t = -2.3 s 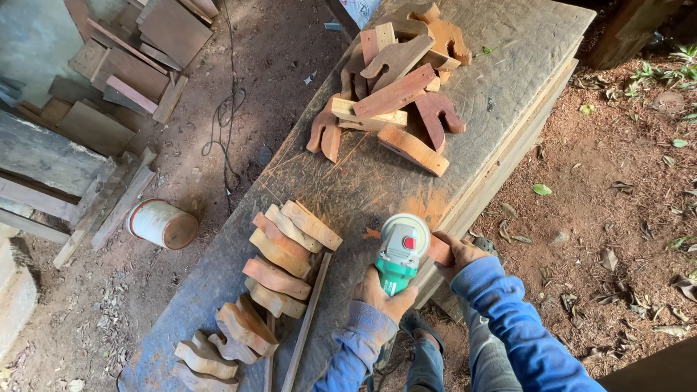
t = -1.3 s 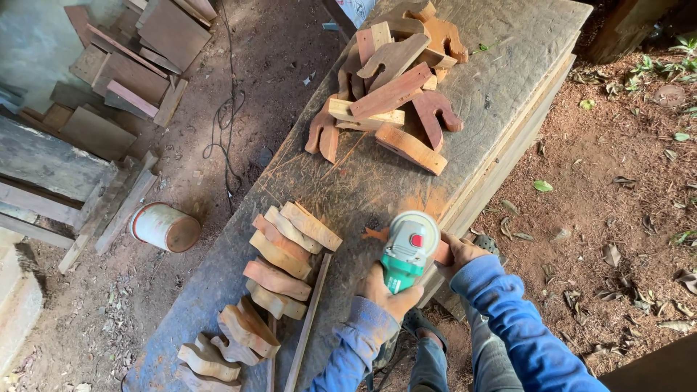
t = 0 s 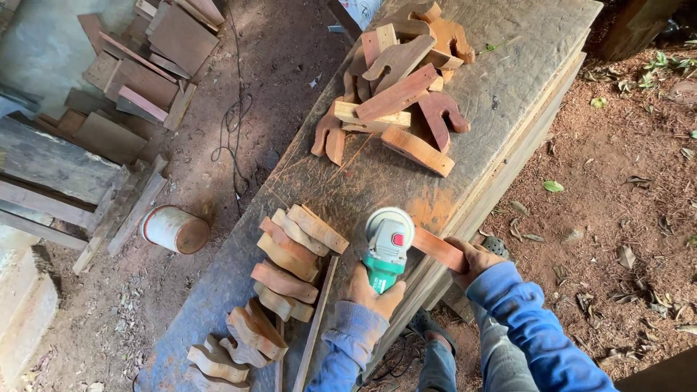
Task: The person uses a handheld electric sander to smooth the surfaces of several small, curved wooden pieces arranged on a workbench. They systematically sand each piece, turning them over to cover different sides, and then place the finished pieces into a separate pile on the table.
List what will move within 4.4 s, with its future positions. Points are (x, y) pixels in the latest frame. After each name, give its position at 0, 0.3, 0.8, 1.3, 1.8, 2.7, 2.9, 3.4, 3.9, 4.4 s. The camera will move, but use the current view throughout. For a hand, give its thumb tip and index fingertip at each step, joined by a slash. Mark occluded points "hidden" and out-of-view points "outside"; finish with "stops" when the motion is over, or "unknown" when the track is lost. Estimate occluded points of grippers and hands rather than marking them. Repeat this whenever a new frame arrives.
green and silver electric sander: (384, 259) (391, 258) (386, 259) (379, 257) (373, 250) (381, 254) (389, 258) (387, 257) (388, 257) (360, 261)
left hand: (400, 283)/(376, 273) (403, 283)/(376, 265) (401, 285)/(376, 270) (396, 278)/(382, 267) (395, 261)/(380, 263) (406, 269)/(384, 264) (403, 281)/(383, 269) (402, 280)/(383, 269) (400, 280)/(376, 265) (379, 278)/(369, 266)
right hand: (459, 274)/(451, 241) (459, 272)/(447, 239) (459, 275)/(449, 242) (456, 277)/(450, 242) (455, 277)/(447, 243) (453, 275)/(446, 241) (456, 275)/(447, 241) (456, 274)/(446, 242) (455, 273)/(449, 241) (437, 275)/(451, 239)

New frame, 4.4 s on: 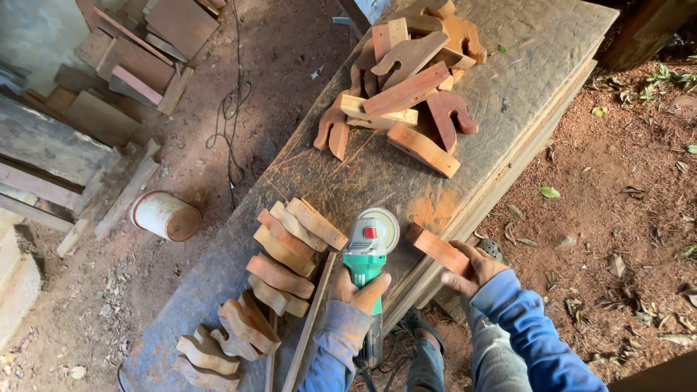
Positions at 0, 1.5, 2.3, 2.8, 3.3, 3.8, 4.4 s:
green and silver electric sander: (365, 261) (379, 274) (400, 271) (405, 273) (383, 270) (402, 272) (384, 269)
reddish curved notched wooden piece: (439, 249) (455, 241) (452, 246) (446, 248) stops
left hand: (384, 280)/(374, 267) (397, 294)/(382, 280) (413, 298)/(392, 285) (420, 298)/(391, 278) (402, 287)/(395, 276) (420, 294)/(397, 284) (400, 285)/(393, 269)
right hand: (441, 279)/(455, 243) (458, 243)/(459, 230) (453, 249)/(458, 234) (460, 254)/(460, 232) (453, 250)/(460, 237) (459, 253)/(461, 235) (461, 253)/(464, 239)

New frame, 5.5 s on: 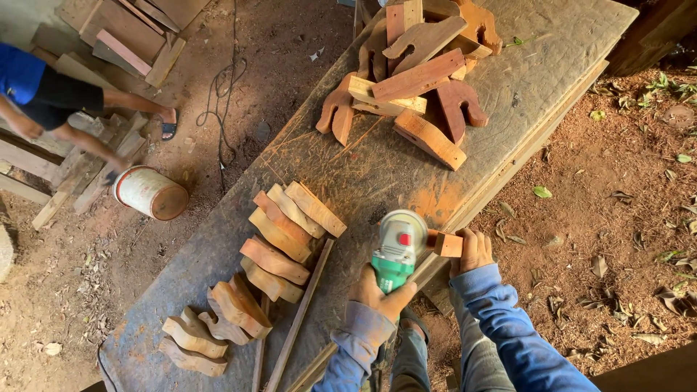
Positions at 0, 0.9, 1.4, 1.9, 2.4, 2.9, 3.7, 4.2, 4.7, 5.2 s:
green and silver electric sander: (394, 262) (388, 259) (383, 259) (376, 262) (397, 260) (377, 269) (392, 254) (392, 249) stops
reddish curved notched wooden piece: (444, 243) (446, 244) (447, 243) (460, 241) (460, 241) (461, 237) (437, 223) (433, 223) (432, 220) (432, 216)
left hand: (411, 286)/(394, 273) (408, 281)/(397, 270) (401, 278)/(395, 263) (394, 282)/(389, 273) (414, 285)/(406, 268) (395, 287)/(389, 278) (407, 278)/(386, 270) (411, 269)/(387, 266) (405, 262)/(387, 266) (404, 265)/(386, 267)
right hand: (456, 249)/(459, 233) (453, 246)/(459, 232) (449, 246)/(460, 232) (445, 251)/(460, 227) (441, 250)/(461, 226) (444, 252)/(448, 235) (441, 264)/(457, 234) (436, 265)/(452, 238) (431, 259)/(448, 243) (430, 260)/(447, 237)

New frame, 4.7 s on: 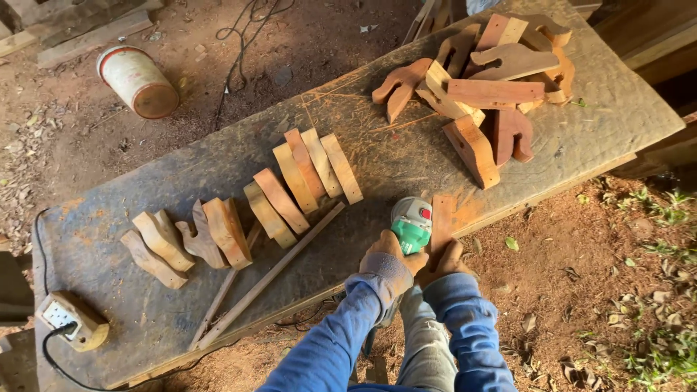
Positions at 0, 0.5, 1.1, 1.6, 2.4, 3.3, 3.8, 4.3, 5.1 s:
green and silver electric sander: (411, 232) (409, 231) (386, 210) (356, 233) (395, 247) (399, 248) (339, 280) (335, 288) (335, 294)
reddish curved notched wooden piece: (441, 226) (441, 223) (446, 228) (440, 237) (441, 233) (443, 233) (463, 224) (502, 268) (461, 241)
left hand: (424, 251)/(397, 249) (422, 253)/(397, 249) (406, 235)/(387, 232) (373, 251)/(352, 243) (405, 270)/(381, 254) (402, 273)/(383, 255) (351, 312)/(338, 285) (347, 319)/(332, 296) (347, 322)/(339, 297)
right hand: (425, 261)/(445, 253) (423, 261)/(445, 247) (434, 268)/(455, 258) (463, 221)/(448, 212) (457, 206)/(433, 201) (459, 210)/(432, 202) (469, 210)/(471, 196) (473, 268)/(456, 240) (436, 274)/(431, 261)

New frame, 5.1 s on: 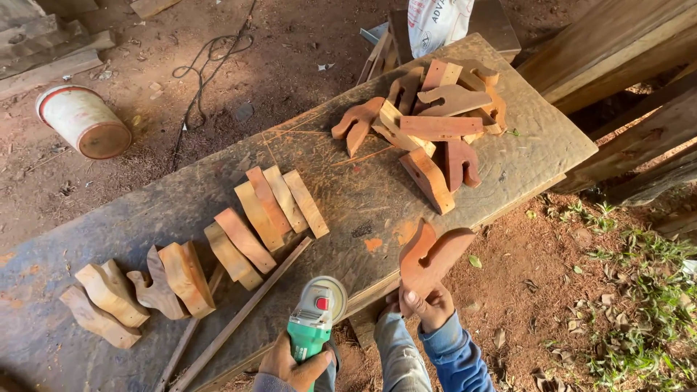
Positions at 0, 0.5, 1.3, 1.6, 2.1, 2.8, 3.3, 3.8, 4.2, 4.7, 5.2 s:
green and silver electric sander: (310, 328) (306, 331) (311, 322) (363, 304) (399, 290) (401, 294) (401, 296) (401, 297) (392, 287) (382, 280) (409, 303)
reddish curved notched wooden piece: (429, 261) (424, 260) (410, 260) (413, 269) (418, 292) (418, 295) (415, 294) (413, 295) stops
left hand: (325, 356)/(315, 330) (322, 358)/(309, 341) (326, 349)/(319, 323) (375, 336)/(362, 309) (409, 320)/(390, 304) (409, 320)/(398, 302) (408, 324)/(390, 306) (411, 325)/(393, 308) (404, 314)/(391, 298) (392, 303)/(373, 289) (410, 332)/(397, 302)
right hand: (409, 296)/(403, 284) (452, 257)/(416, 243) (421, 285)/(434, 271) (415, 288)/(426, 271) (414, 299)/(417, 282) (413, 301)/(417, 282) (411, 302)/(418, 280) (409, 303)/(414, 282) (410, 305)/(413, 285) (411, 308)/(414, 284) (411, 311)/(411, 292)

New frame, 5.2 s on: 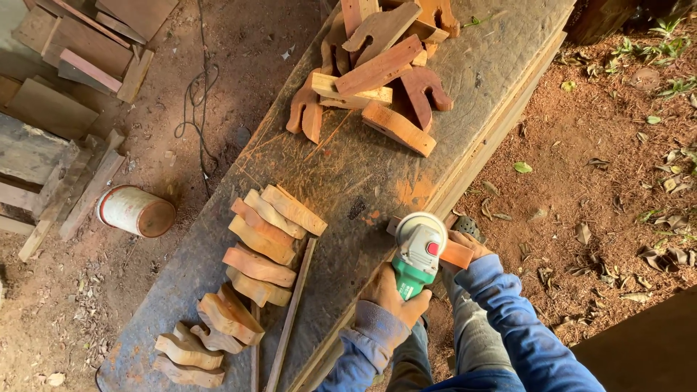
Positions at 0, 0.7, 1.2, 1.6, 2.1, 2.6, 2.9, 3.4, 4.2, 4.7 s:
green and silver electric sander: (414, 267) (385, 253) (405, 277) (388, 267) (380, 260) (400, 273) (390, 270) (378, 264) (411, 270) (393, 264)
left hand: (424, 294)/(403, 271) (401, 273)/(380, 265) (420, 301)/(401, 277) (406, 288)/(390, 277) (395, 279)/(370, 265) (416, 296)/(399, 281) (406, 292)/(386, 274) (392, 285)/(366, 269) (425, 295)/(405, 276) (410, 285)/(391, 272)

